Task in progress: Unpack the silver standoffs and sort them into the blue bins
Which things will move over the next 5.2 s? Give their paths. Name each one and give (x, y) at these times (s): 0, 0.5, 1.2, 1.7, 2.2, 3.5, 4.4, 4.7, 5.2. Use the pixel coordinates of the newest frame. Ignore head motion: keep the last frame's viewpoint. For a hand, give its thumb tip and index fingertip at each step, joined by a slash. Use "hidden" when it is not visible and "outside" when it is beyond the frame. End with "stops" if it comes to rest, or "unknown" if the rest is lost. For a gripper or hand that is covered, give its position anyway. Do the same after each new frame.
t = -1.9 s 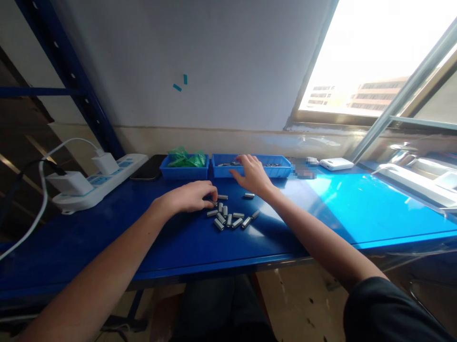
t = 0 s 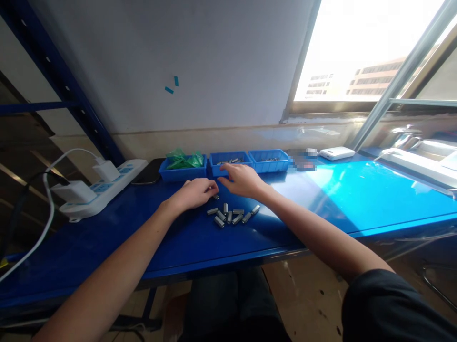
silver standoff: (212, 211) (212, 211) (216, 177) (229, 153) hidden hidden hidden hidden hidden
silver standoff: (226, 208) (226, 208) (226, 208) (226, 208) (222, 196) hidden hidden hidden hidden
silver standoff: (221, 216) (221, 216) (221, 216) (221, 216) (221, 216) (215, 202) (237, 146) hidden hidden
silver standoff: (219, 221) (219, 221) (219, 221) (219, 221) (219, 221) (219, 221) (218, 223) (220, 193) (231, 147)
left hand: (218, 193)/(217, 195) (215, 185)/(214, 186) (215, 179)/(212, 181) (223, 190)/(219, 189) (221, 198)/(226, 196) (219, 199)/(223, 201) (217, 224)/(222, 210) (220, 196)/(216, 197) (229, 212)/(228, 201)
right hand: (220, 179)/(221, 171) (214, 182)/(217, 180) (213, 177)/(224, 178) (229, 160)/(231, 159) (221, 176)/(224, 173) (237, 164)/(240, 162) (240, 151)/(242, 144) (231, 170)/(232, 159) (231, 156)/(233, 154)

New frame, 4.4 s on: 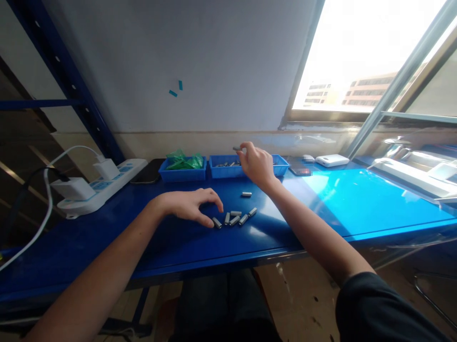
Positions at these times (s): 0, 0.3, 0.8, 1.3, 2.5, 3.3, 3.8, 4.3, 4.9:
silver standoff: (216, 223) (218, 195) (231, 150) hidden hidden hidden hidden hidden hidden
silver standoff: (236, 214) (236, 214) (236, 214) (236, 214) (220, 196) hidden hidden hidden hidden
silver standoff: (234, 220) (234, 220) (234, 220) (234, 220) (234, 220) (237, 218) (220, 174) hidden hidden
silver standoff: (243, 219) (243, 219) (243, 219) (243, 219) (243, 219) (243, 219) (243, 219) (236, 202) (229, 185)
left hand: (215, 224)/(221, 211) (219, 197)/(215, 199) (227, 213)/(226, 202) (228, 217)/(229, 209) (223, 199)/(218, 195) (239, 222)/(235, 217) (222, 176)/(218, 176) (254, 215)/(256, 204) (226, 189)/(229, 182)
right hand: (239, 154)/(241, 148) (230, 172)/(231, 162) (231, 159)/(233, 157) (223, 177)/(223, 170) (226, 193)/(221, 190) (244, 157)/(248, 153) (221, 180)/(221, 176) (236, 164)/(241, 154) (232, 189)/(228, 185)

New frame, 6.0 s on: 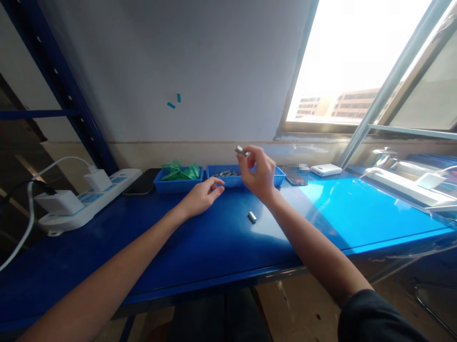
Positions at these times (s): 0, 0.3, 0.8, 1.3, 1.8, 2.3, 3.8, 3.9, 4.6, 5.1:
blue plastic bin: (226, 177) (226, 177) (226, 177) (226, 177) (225, 175) (227, 181) (227, 178) (226, 178) (227, 177) (216, 155)
blue plastic bin: (278, 176) (278, 176) (278, 176) (278, 176) (267, 175) (269, 173) (251, 174) (250, 174) (253, 173) (267, 156)
silver standoff: (252, 217) (248, 224) (245, 179) (241, 133) hidden hidden hidden hidden hidden hidden
left hand: (224, 188)/(226, 186) (246, 224)/(253, 228) (213, 200)/(215, 201) (216, 201)/(218, 200) (241, 189)/(237, 174) (229, 198)/(222, 185) (229, 194)/(221, 173) (229, 195)/(222, 172) (229, 197)/(230, 176) (217, 159)/(206, 145)
right hand: (234, 158)/(234, 155) (233, 176)/(235, 175) (227, 210)/(223, 204) (240, 142)/(236, 135) (245, 170)/(254, 183) (275, 174)/(277, 175) (258, 176)/(250, 174) (258, 176)/(250, 174) (261, 169)/(255, 162) (282, 152)/(279, 150)

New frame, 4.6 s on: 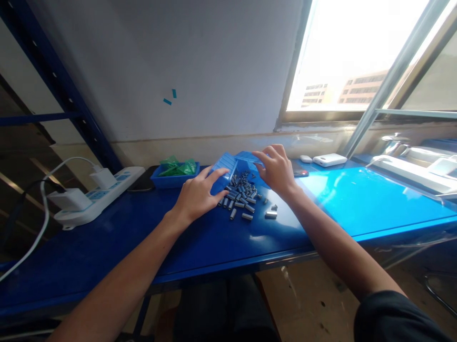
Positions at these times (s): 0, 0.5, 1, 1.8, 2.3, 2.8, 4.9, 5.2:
blue plastic bin: (224, 171) (213, 151) (219, 157) (226, 164) stops
blue plastic bin: (248, 166) (264, 150) (262, 157) (259, 166) stops
bunch of green plastic bags: (176, 167) (176, 167) (176, 167) (176, 167) hidden hidden (231, 182) (231, 182)
bunch of green plastic bags: hidden hidden hidden hidden hidden hidden (182, 154) (222, 173)
left hand: (227, 190)/(227, 170) (214, 154)/(203, 140) unknown
right hand: (259, 162)/(252, 155) (281, 144)/(278, 142) (273, 152)/(276, 145) (263, 162)/(258, 166) (258, 161)/(258, 165) (256, 163)/(257, 168) (253, 170)/(253, 168) (253, 170)/(253, 168)

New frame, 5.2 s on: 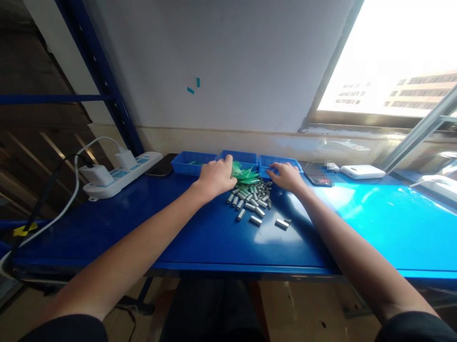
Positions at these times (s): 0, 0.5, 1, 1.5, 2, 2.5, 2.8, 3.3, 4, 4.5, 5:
blue plastic bin: (240, 161) (240, 161) (240, 161) (240, 161) (240, 161) (240, 161) (240, 161) (235, 164) (231, 169) stops
bunch of green plastic bags: (235, 171) (210, 207) stops
small green plastic bag: (194, 162) (207, 162) (219, 162) (231, 161) hidden hidden hidden hidden hidden hidden hidden

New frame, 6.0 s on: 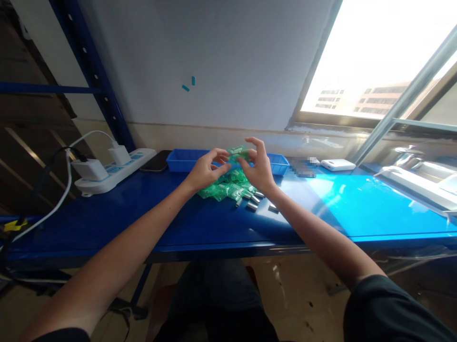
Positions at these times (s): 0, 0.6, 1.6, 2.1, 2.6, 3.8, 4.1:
small green plastic bag: (236, 155) (198, 160) hidden hidden hidden hidden hidden
small green plastic bag: hidden hidden (230, 159) (193, 127) (190, 160) stops
left hand: (230, 166)/(230, 154) (208, 167)/(206, 164) (226, 154)/(223, 149) (197, 135)/(196, 125) (232, 171)/(233, 167) (222, 171)/(224, 168) (231, 180)/(232, 179)
right hand: (237, 158)/(242, 144) (233, 164)/(236, 153) (239, 163)/(230, 162) (236, 167)/(231, 160) (240, 165)/(236, 167) (240, 174)/(243, 167) (242, 172)/(240, 168)

